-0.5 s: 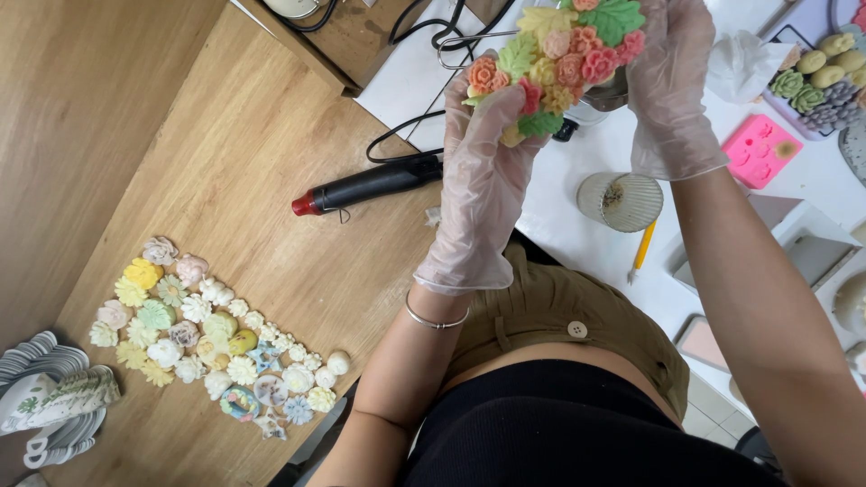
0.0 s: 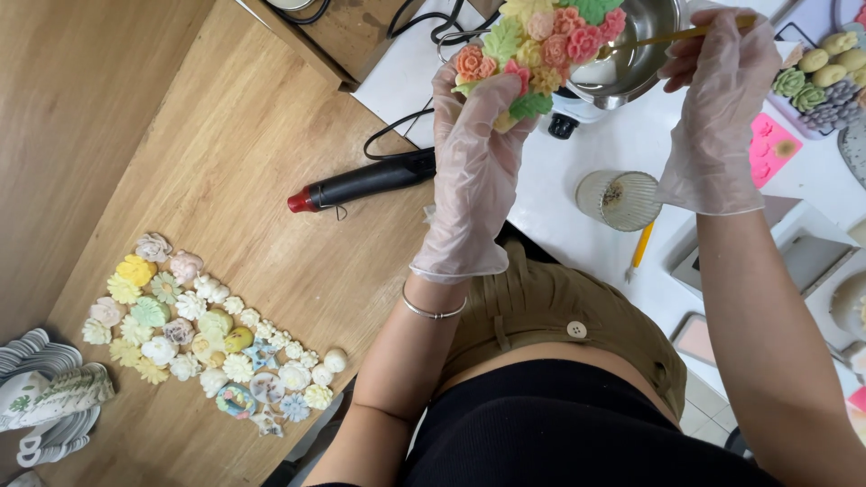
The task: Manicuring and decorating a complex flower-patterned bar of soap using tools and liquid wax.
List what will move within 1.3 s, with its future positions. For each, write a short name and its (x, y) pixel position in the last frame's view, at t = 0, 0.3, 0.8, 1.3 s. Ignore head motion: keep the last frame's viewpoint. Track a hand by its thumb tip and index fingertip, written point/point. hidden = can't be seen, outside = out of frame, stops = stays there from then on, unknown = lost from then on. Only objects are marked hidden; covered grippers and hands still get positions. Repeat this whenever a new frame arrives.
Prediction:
colorful flower-patterned soap: (539, 51) (519, 46) (526, 35) (557, 22)
long gold spoon: (674, 37) (661, 47) (713, 47) (759, 23)
left hand: (494, 91)/(473, 56) (479, 80)/(458, 49) (478, 75)/(469, 49) (537, 55)/(503, 27)
right hand: (728, 18)/(699, 29) (712, 30)/(685, 39) (797, 31)/(758, 39) outside/(821, 79)

